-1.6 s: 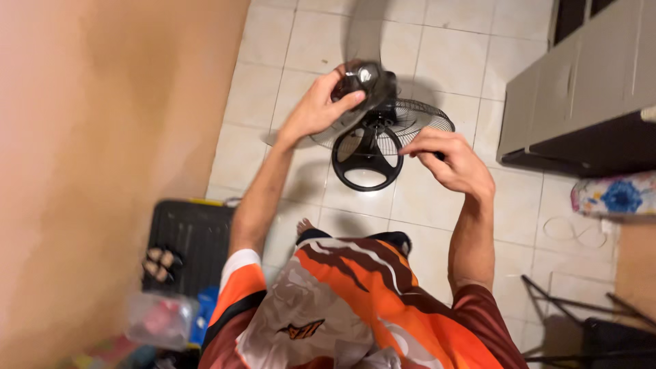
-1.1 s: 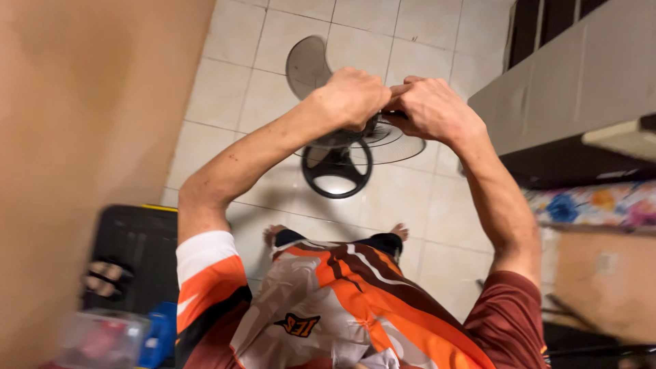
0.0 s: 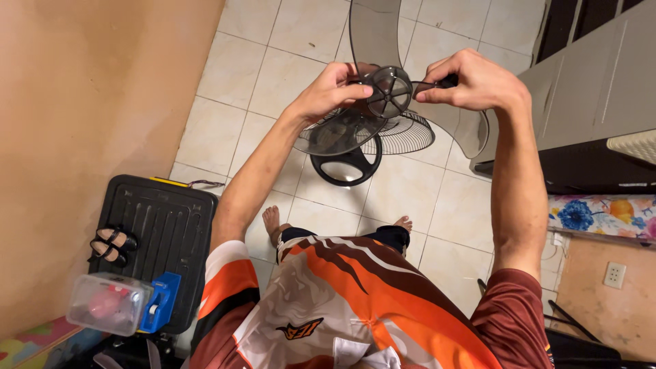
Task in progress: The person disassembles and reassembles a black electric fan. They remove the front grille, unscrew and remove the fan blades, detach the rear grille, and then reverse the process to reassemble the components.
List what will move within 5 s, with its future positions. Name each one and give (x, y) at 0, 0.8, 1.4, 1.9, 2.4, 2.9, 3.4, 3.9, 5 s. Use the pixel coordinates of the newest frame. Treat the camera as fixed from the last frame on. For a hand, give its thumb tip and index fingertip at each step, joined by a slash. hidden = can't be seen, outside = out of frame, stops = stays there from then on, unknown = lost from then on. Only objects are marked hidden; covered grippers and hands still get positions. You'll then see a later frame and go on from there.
translucent gray fan blade: (387, 91) (372, 129) (353, 169) (352, 152) stops
black blade cap nut: (447, 81) (408, 120) (369, 170) hidden hidden hidden hidden hidden hidden
left hand: (370, 90)/(384, 78) (364, 145)/(370, 118) (352, 139)/(353, 140) (361, 143)/(360, 142) (361, 144)/(358, 145) (361, 144)/(358, 145) (361, 144)/(359, 144) (359, 145)/(359, 145) (359, 138)/(362, 139)
right hand: (418, 101)/(425, 95) (391, 149)/(390, 130) (367, 179)/(364, 163) (362, 163)/(361, 147) stops

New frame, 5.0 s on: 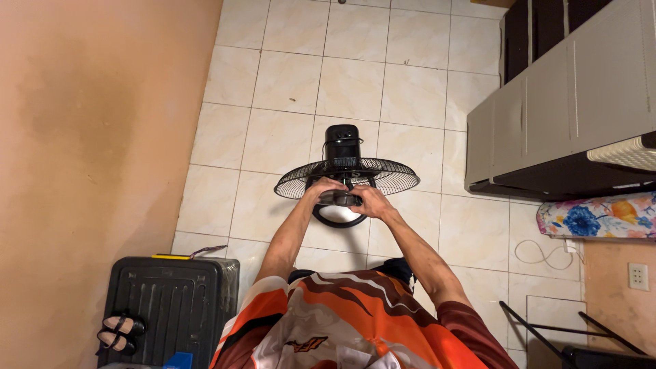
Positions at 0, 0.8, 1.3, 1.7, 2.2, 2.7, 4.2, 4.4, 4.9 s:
left hand: (349, 187)/(351, 187) (348, 188)/(350, 190) (349, 184)/(349, 186) (350, 179)/(349, 181) (350, 179)/(350, 181) (347, 176)/(349, 181) (335, 188)/(346, 185) (337, 206)/(341, 185) (342, 196)/(334, 197)

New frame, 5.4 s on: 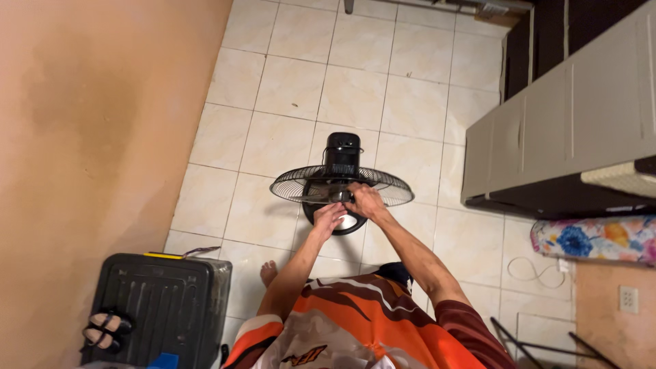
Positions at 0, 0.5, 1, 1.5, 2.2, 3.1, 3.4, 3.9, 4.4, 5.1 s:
black blade cap nut: hidden hidden (360, 229) (350, 209) (345, 209) stops
left hand: (342, 199)/(345, 198) (344, 196)/(345, 196) (342, 197)/(344, 199) (346, 215)/(351, 205) (343, 216)/(340, 202) (346, 213)/(346, 202) (346, 213)/(346, 202) (345, 210)/(342, 199) (349, 203)/(347, 207) (339, 197)/(354, 203)
right hand: (346, 203)/(349, 188) (348, 201)/(352, 182) (355, 212)/(352, 223) (346, 211)/(349, 205) (342, 208)/(348, 201) (346, 206)/(353, 202) (347, 206)/(353, 202) (346, 204)/(348, 201) (345, 208)/(346, 201) (349, 210)/(352, 196)

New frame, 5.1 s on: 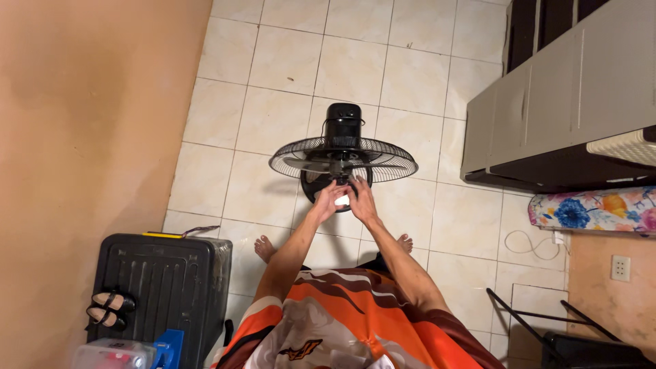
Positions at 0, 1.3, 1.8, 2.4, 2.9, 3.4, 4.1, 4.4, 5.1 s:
left hand: (339, 174)/(354, 180) (351, 177)/(353, 164) stops

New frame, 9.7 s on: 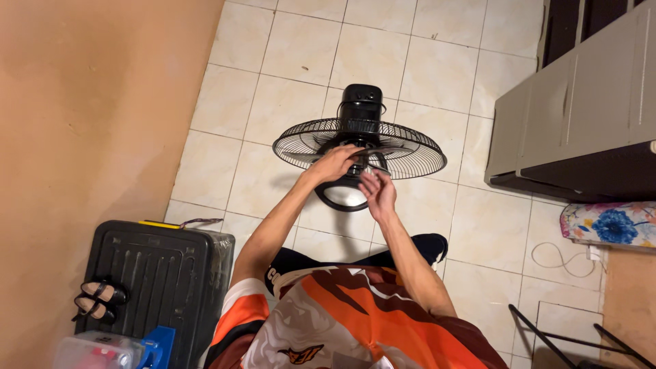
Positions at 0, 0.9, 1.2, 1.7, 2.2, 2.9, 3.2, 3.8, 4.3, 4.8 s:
right hand: (380, 172)/(372, 169) (380, 175)/(371, 171) (380, 176)/(370, 179) (372, 180)/(357, 179) (363, 172)/(347, 176) (365, 168)/(351, 173) (367, 169)/(358, 170) (347, 162)/(338, 169) (341, 162)/(342, 171) (347, 158)/(343, 167)

